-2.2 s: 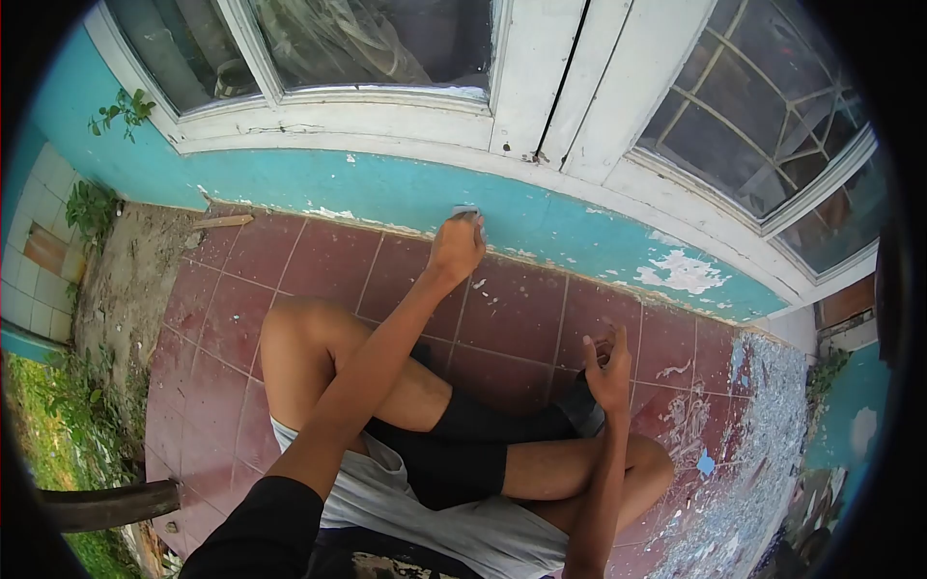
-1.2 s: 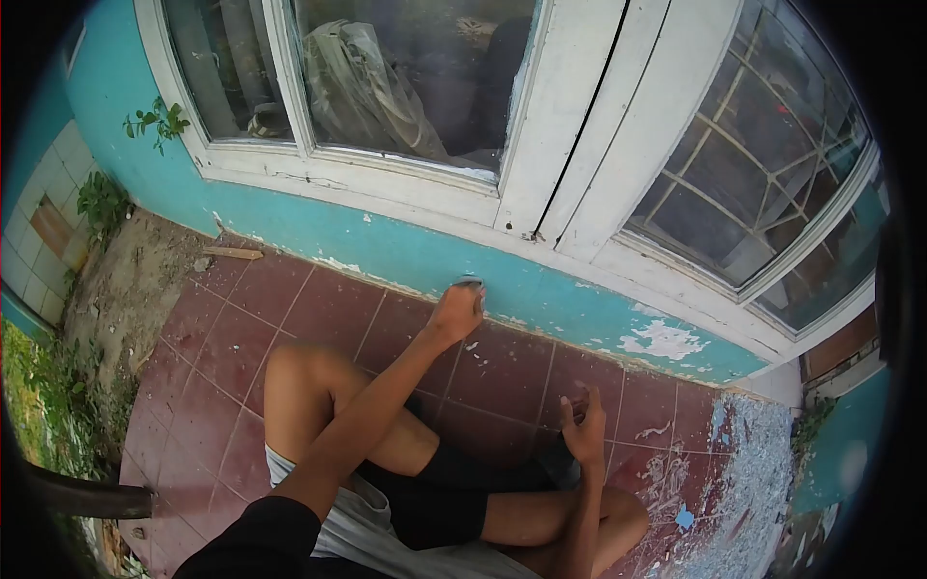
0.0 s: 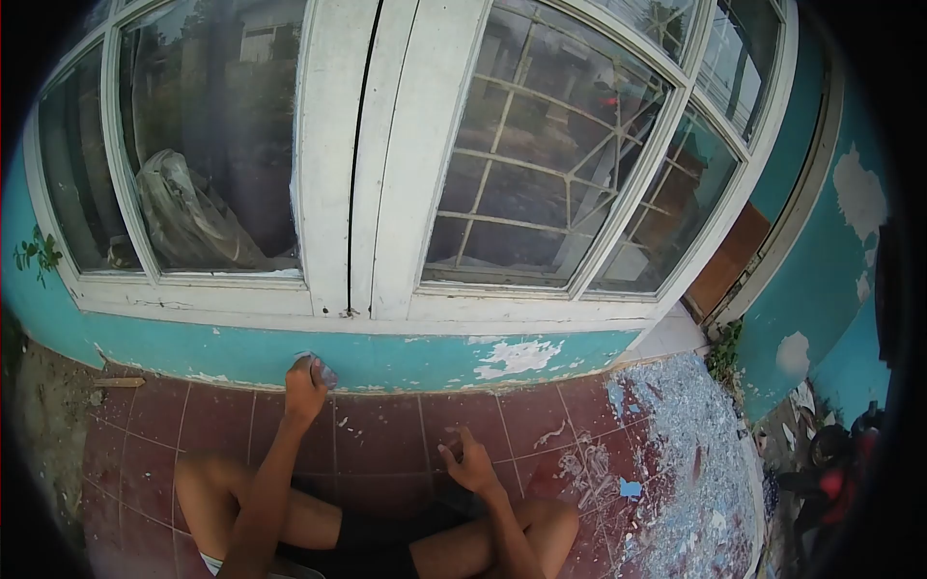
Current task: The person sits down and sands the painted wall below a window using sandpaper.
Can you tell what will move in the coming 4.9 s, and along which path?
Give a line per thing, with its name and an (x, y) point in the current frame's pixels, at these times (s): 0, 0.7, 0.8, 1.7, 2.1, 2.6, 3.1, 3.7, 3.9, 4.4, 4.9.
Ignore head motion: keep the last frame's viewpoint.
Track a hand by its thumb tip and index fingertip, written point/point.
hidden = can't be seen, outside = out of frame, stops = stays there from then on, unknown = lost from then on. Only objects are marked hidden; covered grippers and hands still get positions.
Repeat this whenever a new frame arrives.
folded grey sandpaper: (319, 371) (324, 375) (324, 371) (322, 378) (330, 379) (318, 364) (328, 373) (329, 378) (317, 363) (338, 379) (326, 363)
left hand: (315, 362)/(317, 369) (320, 365)/(318, 369) (322, 365)/(320, 369) (316, 365)/(315, 369) (326, 371)/(323, 375) (320, 363)/(319, 366) (325, 364)/(320, 367) (322, 359)/(317, 365) (315, 355)/(316, 360) (337, 371)/(332, 375) (325, 363)/(323, 364)

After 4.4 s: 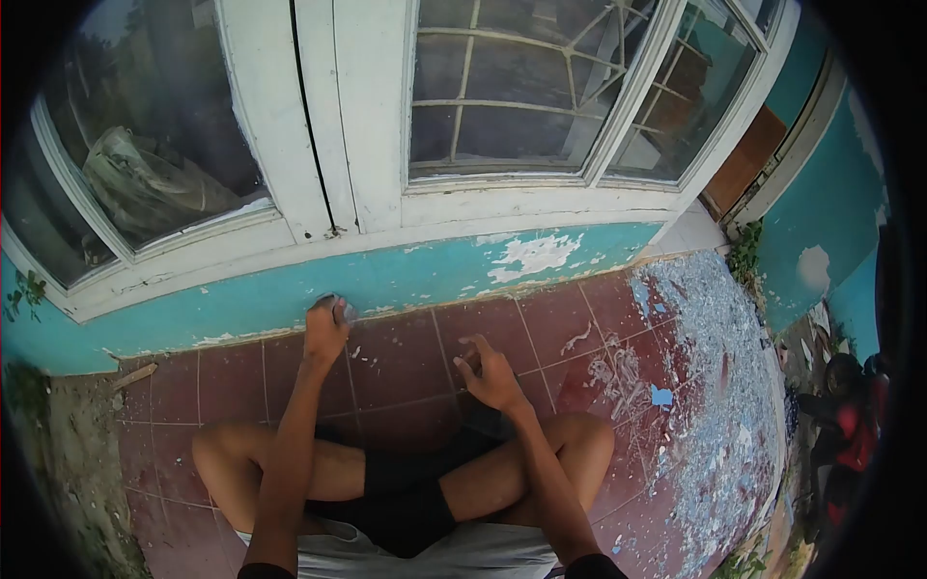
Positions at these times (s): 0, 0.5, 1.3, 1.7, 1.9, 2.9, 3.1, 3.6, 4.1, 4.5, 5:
folded grey sandpaper: (340, 308) (324, 294) (333, 308) (311, 290) (329, 302) (314, 303) (315, 304) (322, 305) (308, 295) (319, 299) (334, 308)
left hand: (337, 300)/(334, 305) (323, 294)/(321, 295) (328, 299)/(326, 304) (308, 287)/(308, 292) (321, 291)/(319, 295) (307, 289)/(305, 302) (307, 289)/(306, 300) (317, 289)/(310, 295) (301, 286)/(303, 290) (316, 292)/(319, 296) (326, 299)/(325, 302)

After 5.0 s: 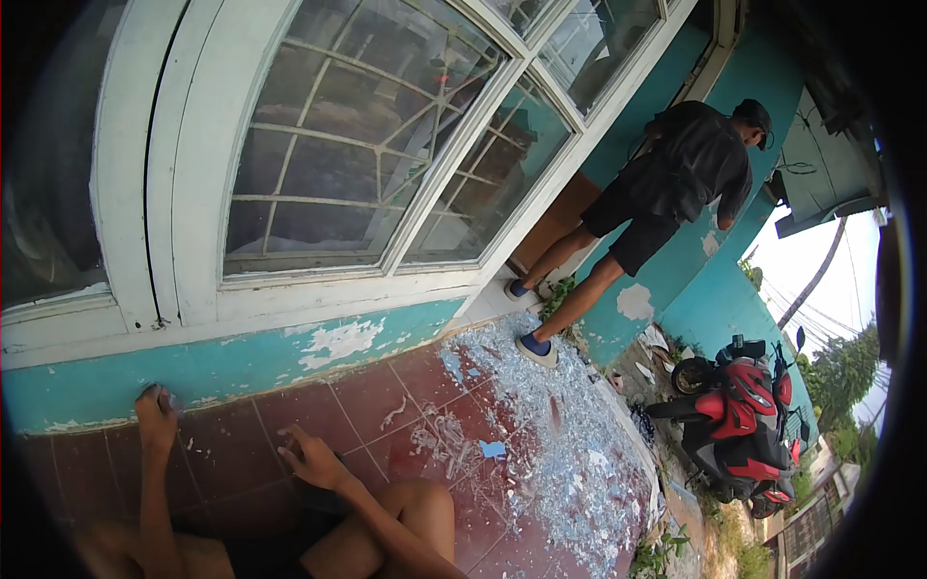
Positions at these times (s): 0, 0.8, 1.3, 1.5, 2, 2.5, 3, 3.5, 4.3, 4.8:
folded grey sandpaper: (165, 398) (142, 383) (152, 395) (143, 384) (138, 380) (146, 390) (125, 377) (146, 385) (143, 388) (129, 374)
left hand: (158, 389)/(156, 392) (141, 381)/(140, 383) (153, 389)/(153, 391) (141, 381)/(141, 384) (138, 377)/(138, 384) (142, 381)/(142, 389) (122, 371)/(126, 382) (138, 374)/(138, 386) (141, 377)/(141, 391) (136, 374)/(134, 381)

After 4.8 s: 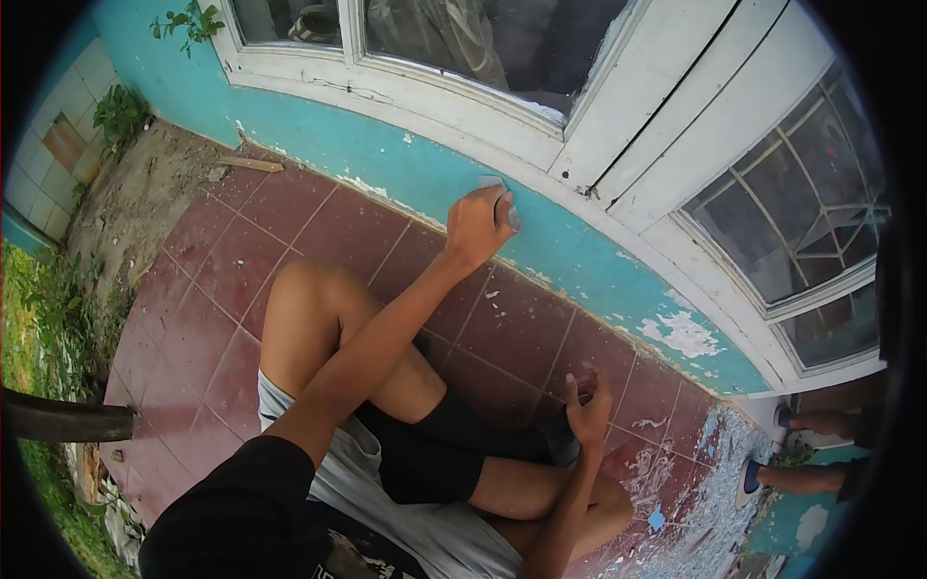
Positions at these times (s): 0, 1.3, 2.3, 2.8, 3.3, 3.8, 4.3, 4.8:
folded grey sandpaper: (504, 203) (521, 240) (522, 246) (534, 228) (527, 234) (524, 225) (520, 219) (512, 236)
left hand: (513, 208)/(504, 212) (526, 242)/(522, 237) (525, 248)/(522, 246) (539, 239)/(535, 234) (536, 240)/(529, 235) (535, 231)/(526, 229) (525, 219)/(521, 218) (523, 240)/(515, 237)

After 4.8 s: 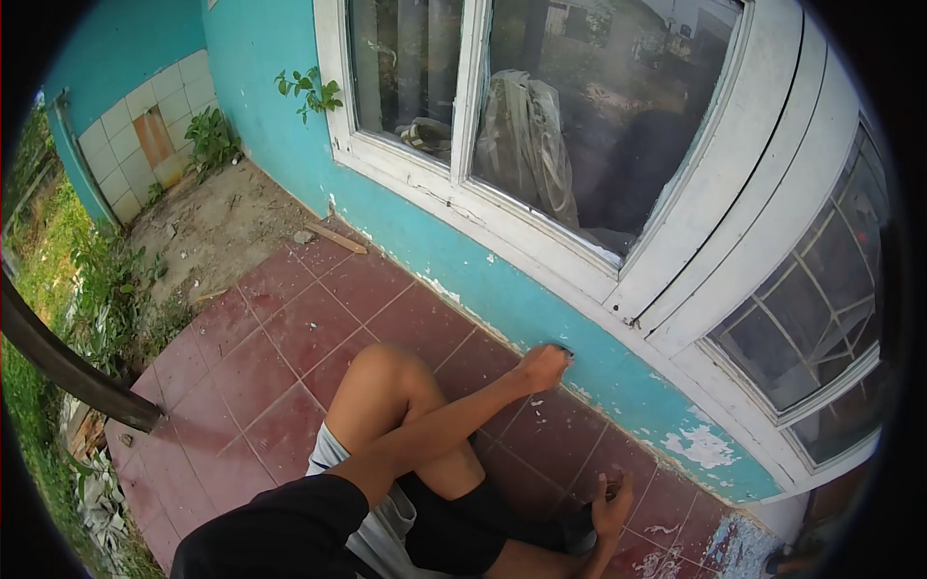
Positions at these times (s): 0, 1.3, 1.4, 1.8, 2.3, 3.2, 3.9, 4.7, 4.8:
folded grey sandpaper: (563, 353) (561, 335) (558, 346) (564, 336) (561, 326) (567, 363) (569, 357) (567, 345) (563, 332)
left hand: (572, 358)/(565, 355) (566, 331)/(561, 332) (564, 342)/(559, 341) (567, 337)/(563, 336) (563, 315)/(554, 323) (572, 345)/(564, 349) (571, 342)/(564, 345) (569, 345)/(564, 347) (568, 334)/(563, 336)
right hand: (601, 478)/(612, 467) (600, 479)/(611, 469) (598, 479)/(610, 469) (598, 477)/(608, 467) (621, 476)/(613, 469) (585, 484)/(595, 477) (578, 488)/(586, 483) stops

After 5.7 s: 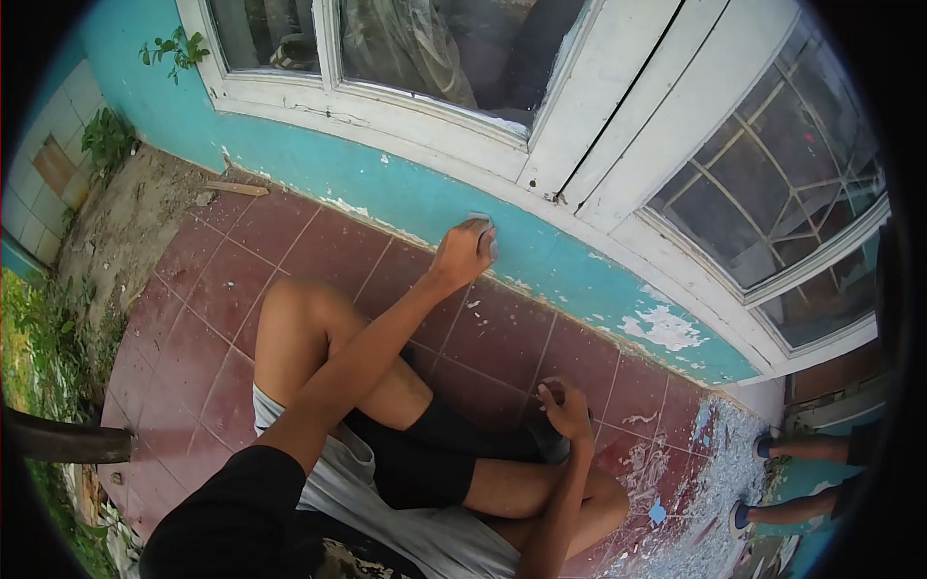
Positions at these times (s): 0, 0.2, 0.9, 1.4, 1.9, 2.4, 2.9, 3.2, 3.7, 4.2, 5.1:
folded grey sandpaper: (487, 234) (496, 236) (502, 239) (496, 241) (479, 218) (483, 238) (475, 208) (478, 214) (485, 232) (485, 230) (496, 234)
left hand: (491, 229)/(485, 231) (499, 230)/(493, 232) (503, 234)/(499, 234) (503, 243)/(496, 242) (476, 210)/(472, 215) (489, 232)/(483, 236) (483, 212)/(478, 216) (486, 222)/(481, 225) (486, 224)/(482, 229) (488, 226)/(478, 233) (496, 229)/(491, 232)
right hand: (541, 390)/(546, 383) (540, 391)/(544, 385) (538, 392)/(543, 387) (548, 380)/(552, 372) (689, 427)/(688, 422) (650, 405)/(656, 401) (608, 388)/(615, 379) (552, 384)/(558, 373) (549, 389)/(555, 380) (546, 388)/(549, 382) (546, 391)/(549, 386)

